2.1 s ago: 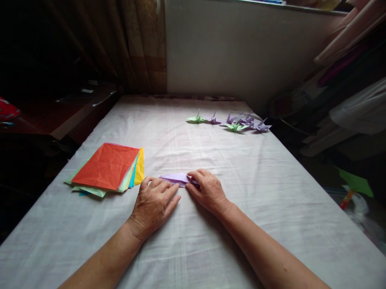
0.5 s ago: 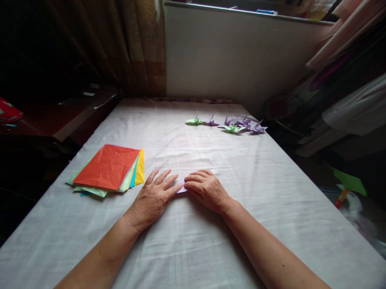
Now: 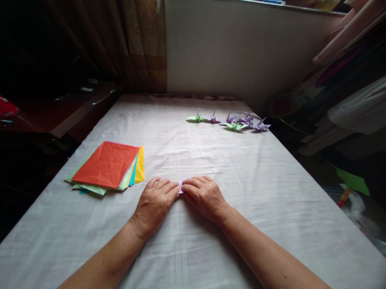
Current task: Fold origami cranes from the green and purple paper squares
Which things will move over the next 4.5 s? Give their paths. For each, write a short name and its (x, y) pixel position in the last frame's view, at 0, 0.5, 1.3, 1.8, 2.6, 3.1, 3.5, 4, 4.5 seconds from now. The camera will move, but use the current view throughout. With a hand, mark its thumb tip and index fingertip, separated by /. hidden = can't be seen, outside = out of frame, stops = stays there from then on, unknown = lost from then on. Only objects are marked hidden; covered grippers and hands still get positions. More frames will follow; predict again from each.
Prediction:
left hand: (177, 192)/(182, 189) (178, 195)/(178, 196) (176, 189)/(174, 192) (171, 193)/(170, 197) (176, 190)/(172, 191) (172, 191)/(178, 184) (175, 194)/(178, 189) stops

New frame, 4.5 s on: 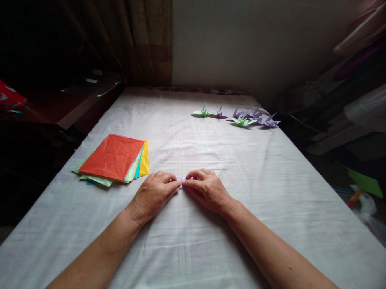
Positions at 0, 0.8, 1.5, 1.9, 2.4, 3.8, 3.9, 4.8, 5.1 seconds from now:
partly folded purple origami paper: (182, 184) (182, 185) (181, 184) (183, 184) (179, 169) (178, 177) (178, 180) (182, 184) (181, 183)
left hand: (177, 189)/(182, 183) (180, 184)/(180, 184) (178, 182)/(178, 181) (180, 184)/(180, 183) (173, 172)/(173, 173) (183, 180)/(177, 181) (183, 181)/(177, 182) (186, 187)/(182, 188) (185, 185)/(182, 186)
right hand: (187, 186)/(181, 185) (185, 183)/(183, 183) (185, 179)/(183, 178) (185, 180)/(185, 183) (191, 174)/(195, 159) (180, 178)/(177, 180) (179, 178)/(179, 182) (186, 171)/(186, 175) (185, 175)/(184, 171)

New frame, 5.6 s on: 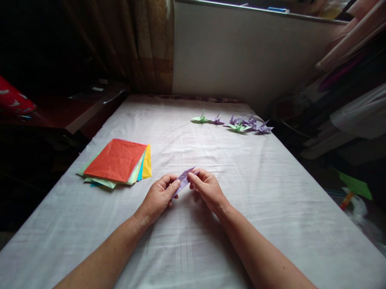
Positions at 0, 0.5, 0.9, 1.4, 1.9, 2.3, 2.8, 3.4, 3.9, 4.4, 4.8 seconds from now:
partly folded purple origami paper: (183, 181) (183, 181) (185, 182) (189, 180) (189, 179) (190, 178) (187, 182) (189, 182) (187, 182) (184, 185) (187, 183)
left hand: (184, 180)/(181, 184) (186, 184)/(184, 186) (178, 186)/(179, 176) (190, 207)/(190, 185) (189, 208)/(189, 186) (190, 207)/(189, 185) (184, 214)/(185, 190) (186, 199)/(189, 189) (183, 207)/(186, 190) (177, 197)/(178, 198) (176, 189)/(185, 183)
right hand: (187, 172)/(190, 178) (184, 179)/(185, 181) (191, 175)/(190, 178) (201, 169)/(203, 158) (194, 193)/(190, 177) (202, 183)/(203, 167) (193, 188)/(190, 172) (194, 187)/(190, 171) (194, 187)/(190, 172) (195, 187)/(190, 172) (196, 186)/(194, 169)

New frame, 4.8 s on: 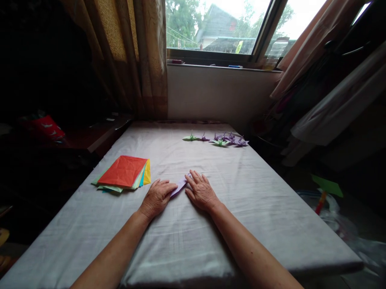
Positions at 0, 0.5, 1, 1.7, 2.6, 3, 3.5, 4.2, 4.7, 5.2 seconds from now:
left hand: (171, 192)/(178, 187) (176, 194)/(182, 188) (174, 193)/(180, 191) (177, 189)/(177, 191) (178, 184)/(175, 187) (178, 183)/(176, 186) (178, 186)/(176, 187) stops
right hand: (187, 190)/(185, 176) (184, 190)/(180, 189) (184, 191)/(178, 191) (184, 187)/(184, 192) (183, 185)/(184, 190) (183, 186)/(184, 187) (184, 185)/(184, 187) (183, 184)/(184, 187) (184, 185)/(184, 188) (184, 184)/(182, 182)

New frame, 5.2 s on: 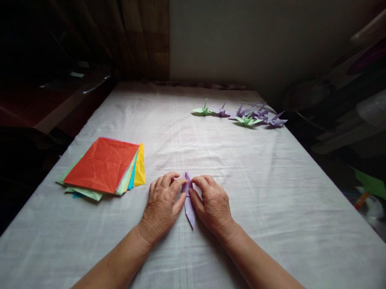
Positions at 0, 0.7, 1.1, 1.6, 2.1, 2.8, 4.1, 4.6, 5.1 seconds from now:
partly folded purple origami paper: (189, 198) (188, 198) (188, 197) (189, 198) (189, 198) (189, 195) (194, 197) (195, 196) (196, 193)
left hand: (182, 192)/(187, 183) (183, 189)/(190, 177) (185, 189)/(188, 173) (185, 193)/(187, 174) (182, 193)/(187, 173) (186, 192)/(186, 186) (191, 193)/(193, 193) (190, 192)/(192, 183) (187, 192)/(197, 190)
right hand: (193, 187)/(191, 184) (192, 187)/(191, 189) (192, 188)/(192, 190) (190, 190)/(192, 190) (197, 193)/(191, 187) (196, 196)/(188, 186) (199, 191)/(191, 187) (200, 190)/(203, 168) (199, 183)/(198, 169)

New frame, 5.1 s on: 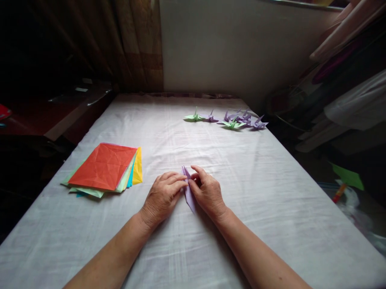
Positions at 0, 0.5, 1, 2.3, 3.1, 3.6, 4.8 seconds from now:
partly folded purple origami paper: (188, 188) (189, 190) (186, 178) stops
left hand: (180, 187)/(189, 185) (181, 191)/(190, 185) (186, 186)/(188, 186) (183, 179)/(184, 168) (185, 181)/(184, 177) (185, 184)/(184, 179) (182, 185)/(180, 176)
right hand: (191, 179)/(189, 167) (195, 193)/(188, 191) (192, 181)/(191, 185) (190, 179)/(191, 183) (190, 179)/(190, 182) (190, 182)/(190, 183) (191, 184)/(188, 181)

